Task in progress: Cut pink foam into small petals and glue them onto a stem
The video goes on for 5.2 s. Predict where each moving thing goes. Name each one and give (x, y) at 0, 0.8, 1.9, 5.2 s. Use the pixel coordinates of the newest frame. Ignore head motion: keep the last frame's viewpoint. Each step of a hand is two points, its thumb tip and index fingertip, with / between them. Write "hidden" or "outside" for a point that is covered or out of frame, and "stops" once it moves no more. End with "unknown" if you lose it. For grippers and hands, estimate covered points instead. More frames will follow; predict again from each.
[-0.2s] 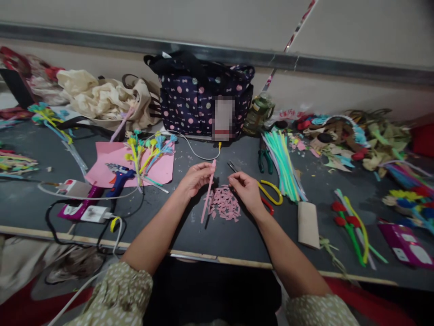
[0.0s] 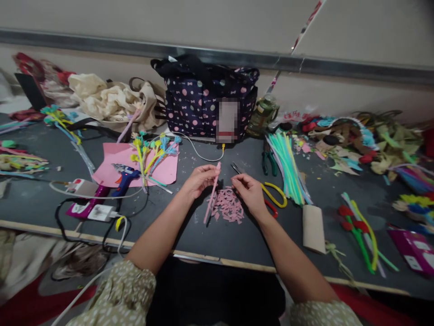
pink pipe-cleaner stem: (212, 193) (207, 189) (207, 177) (203, 180)
left hand: (221, 172)/(218, 172) (213, 167)/(213, 171) (205, 163)/(206, 167) (200, 161)/(200, 163)
right hand: (233, 180)/(232, 182) (238, 175)/(236, 178) (134, 208)/(141, 213) (113, 188)/(124, 172)

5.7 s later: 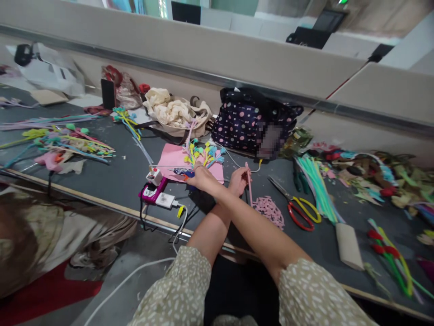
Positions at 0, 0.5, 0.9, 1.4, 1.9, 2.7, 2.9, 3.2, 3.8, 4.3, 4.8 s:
pink pipe-cleaner stem: (250, 186) (253, 190) (256, 193) (261, 198) (366, 316) (268, 194) (270, 193) (270, 194) (266, 194) (270, 191) (265, 194)
blue hot glue gun: (186, 174) (207, 183) (283, 157) (360, 165) (395, 172) (338, 186) (327, 186) (321, 188) (313, 187) stops
right hand: (186, 180)/(191, 171) (210, 188)/(211, 183) (287, 168)/(280, 158) (362, 166)/(347, 169) (382, 177)/(365, 174) (320, 185)/(313, 187) (307, 187)/(303, 190) (301, 190)/(294, 193) (295, 191)/(287, 195) stops

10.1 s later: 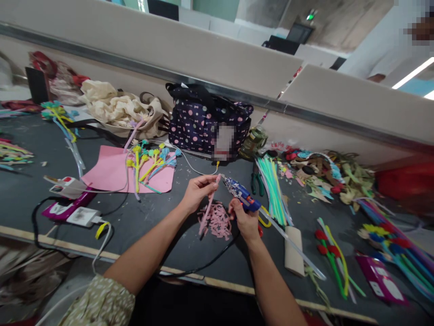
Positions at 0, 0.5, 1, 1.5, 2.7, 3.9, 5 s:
pink pipe-cleaner stem: (210, 205) (210, 204) (209, 204) (209, 204) (209, 204) (208, 203) (202, 195)
blue hot glue gun: (241, 195) (241, 195) (241, 195) (241, 196) (238, 196) (237, 195) (220, 198)
left hand: (218, 185)/(220, 178) (218, 185)/(219, 178) (218, 185)/(219, 178) (218, 185)/(219, 178) (217, 184)/(219, 177) (217, 184)/(218, 177) (207, 175)/(207, 170)
right hand: (233, 199)/(231, 209) (232, 200)/(231, 209) (232, 200)/(232, 208) (232, 200)/(232, 210) (229, 202)/(228, 208) (229, 201)/(228, 207) (218, 206)/(219, 204)

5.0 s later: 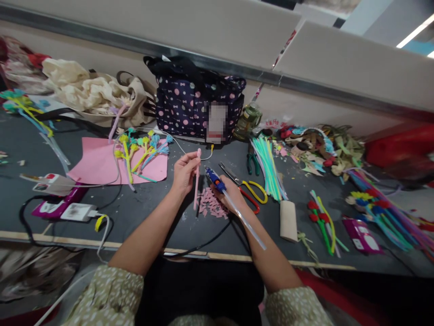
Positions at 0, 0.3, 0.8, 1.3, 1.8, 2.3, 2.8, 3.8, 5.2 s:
pink pipe-cleaner stem: (197, 180) (196, 179) (200, 190) (199, 194) (200, 195) (199, 195) (201, 192) (204, 182) (204, 184)
blue hot glue gun: (216, 181) (217, 180) (240, 169) (248, 168) (244, 170) (241, 170) (251, 168) (236, 172) (237, 173)
left hand: (201, 159)/(200, 154) (200, 159)/(200, 153) (216, 175)/(218, 170) (219, 181)/(222, 178) (219, 186)/(223, 184) (218, 187)/(224, 186) (220, 181)/(222, 178) (211, 166)/(212, 160) (212, 167)/(213, 161)
right hand: (214, 189)/(216, 187) (214, 188)/(217, 186) (225, 177)/(230, 177) (233, 176)/(235, 175) (231, 179)/(234, 177) (229, 179)/(231, 179) (240, 171)/(237, 173) (230, 178)/(225, 184) (230, 177)/(229, 186)

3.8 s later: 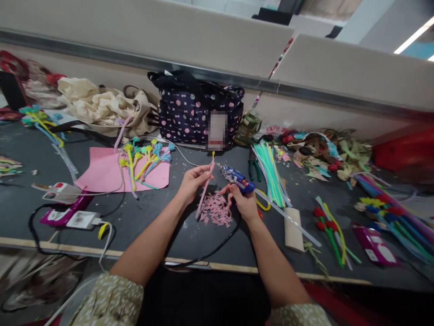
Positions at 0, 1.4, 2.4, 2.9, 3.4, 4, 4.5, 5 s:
pink pipe-cleaner stem: (205, 189) (205, 191) (205, 190) (205, 190) (205, 191) (196, 183) stops
blue hot glue gun: (237, 179) (238, 180) (237, 180) (237, 181) (236, 181) (233, 179) (222, 183) (229, 178)
left hand: (212, 173)/(213, 167) (213, 175)/(214, 168) (212, 174)/(214, 167) (212, 174)/(213, 168) (213, 174)/(213, 168) (203, 167)/(203, 162) stops
right hand: (231, 185)/(226, 191) (231, 184)/(230, 193) (229, 186)/(230, 195) (228, 186)/(230, 197) (227, 187)/(229, 196) (225, 187)/(227, 188) (222, 190)/(224, 187) (224, 186)/(227, 185)

